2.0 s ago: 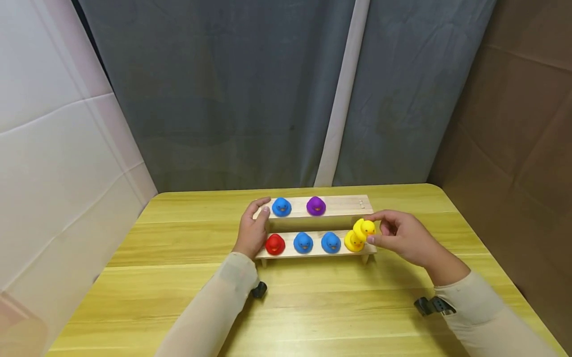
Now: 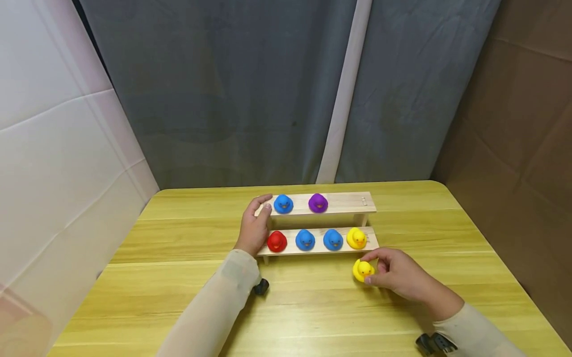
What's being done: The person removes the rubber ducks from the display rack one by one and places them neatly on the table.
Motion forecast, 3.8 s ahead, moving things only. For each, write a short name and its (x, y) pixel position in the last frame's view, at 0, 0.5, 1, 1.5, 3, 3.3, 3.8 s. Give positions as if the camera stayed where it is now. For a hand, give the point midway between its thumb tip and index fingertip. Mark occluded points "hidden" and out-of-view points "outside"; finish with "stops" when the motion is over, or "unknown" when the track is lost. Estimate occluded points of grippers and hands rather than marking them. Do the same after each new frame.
right hand: (348, 269) (347, 273) (347, 274) (349, 276) (342, 228) (333, 219) (325, 210)

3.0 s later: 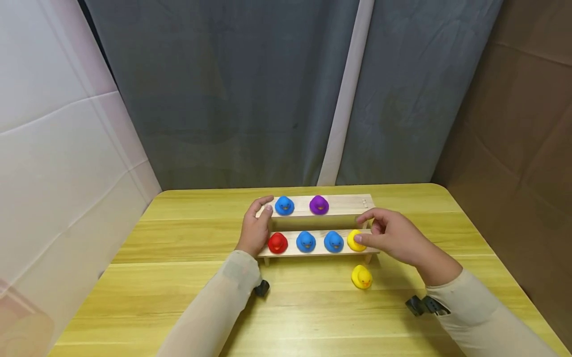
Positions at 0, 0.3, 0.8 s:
right hand: (342, 230) (334, 221) (325, 211)

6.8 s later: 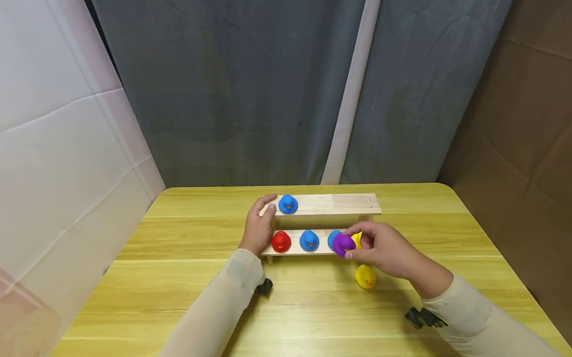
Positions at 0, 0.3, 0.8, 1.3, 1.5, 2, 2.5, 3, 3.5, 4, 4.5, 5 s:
purple rubber duck: (343, 245) (343, 249) (344, 255) (344, 260) (344, 262) (345, 265) (345, 269) (344, 275) (344, 277) stops
right hand: (331, 246) (332, 249) (331, 255) (331, 261) (331, 263) (332, 266) (331, 271) (329, 276) (330, 279) (331, 280) (331, 280) (331, 270)

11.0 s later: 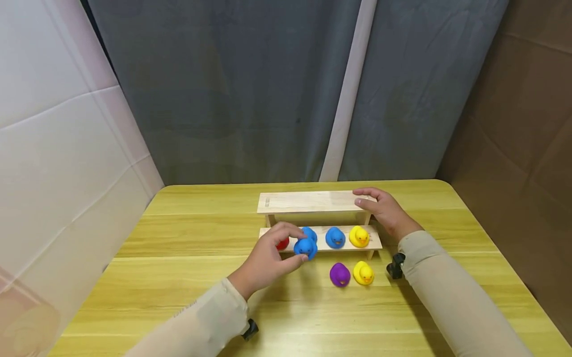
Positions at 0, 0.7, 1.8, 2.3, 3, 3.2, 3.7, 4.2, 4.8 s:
blue rubber duck: (305, 249) (317, 273) stops
left hand: (296, 249) (308, 271) (307, 278) (306, 276) (300, 265) (294, 257) (279, 243) (267, 237) (267, 237)

